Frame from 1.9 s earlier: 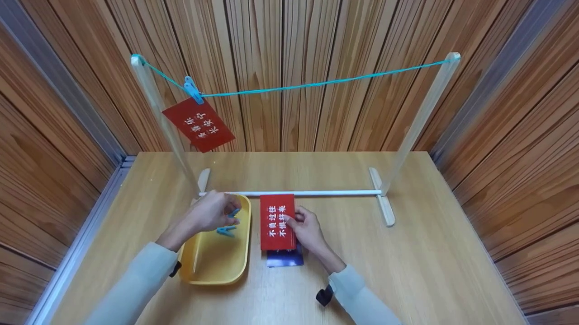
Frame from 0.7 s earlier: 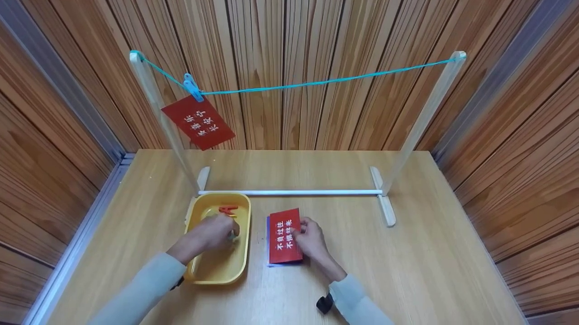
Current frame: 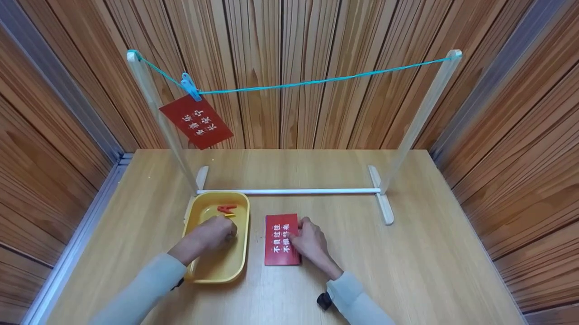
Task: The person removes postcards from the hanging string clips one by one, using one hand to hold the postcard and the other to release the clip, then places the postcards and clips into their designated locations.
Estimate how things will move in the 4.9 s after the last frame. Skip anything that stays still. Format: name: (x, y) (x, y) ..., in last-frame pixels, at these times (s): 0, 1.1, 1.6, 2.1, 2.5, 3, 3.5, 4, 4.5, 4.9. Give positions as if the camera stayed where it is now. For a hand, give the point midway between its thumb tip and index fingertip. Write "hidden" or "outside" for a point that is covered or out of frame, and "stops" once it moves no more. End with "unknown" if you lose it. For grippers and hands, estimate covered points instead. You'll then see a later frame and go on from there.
left hand: (236, 240) (238, 235) (240, 237) (235, 236) (234, 233) (233, 218) (231, 196) (206, 144) (193, 88) (193, 83)
right hand: (297, 232) (297, 232) (299, 232) (300, 227) (300, 218) (295, 206) (278, 197) (265, 188) (255, 177) (251, 156)

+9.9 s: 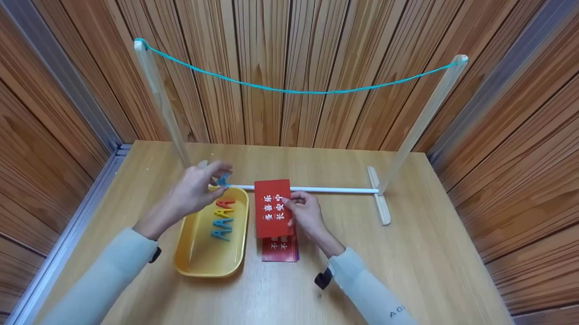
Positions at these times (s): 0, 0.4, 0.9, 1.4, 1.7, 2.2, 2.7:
red postcard reading 多喜乐 长安宁: hidden (279, 224) (281, 229) (282, 232) (282, 234) stops
light blue clothespin: hidden (221, 207) (225, 232) hidden hidden hidden hidden

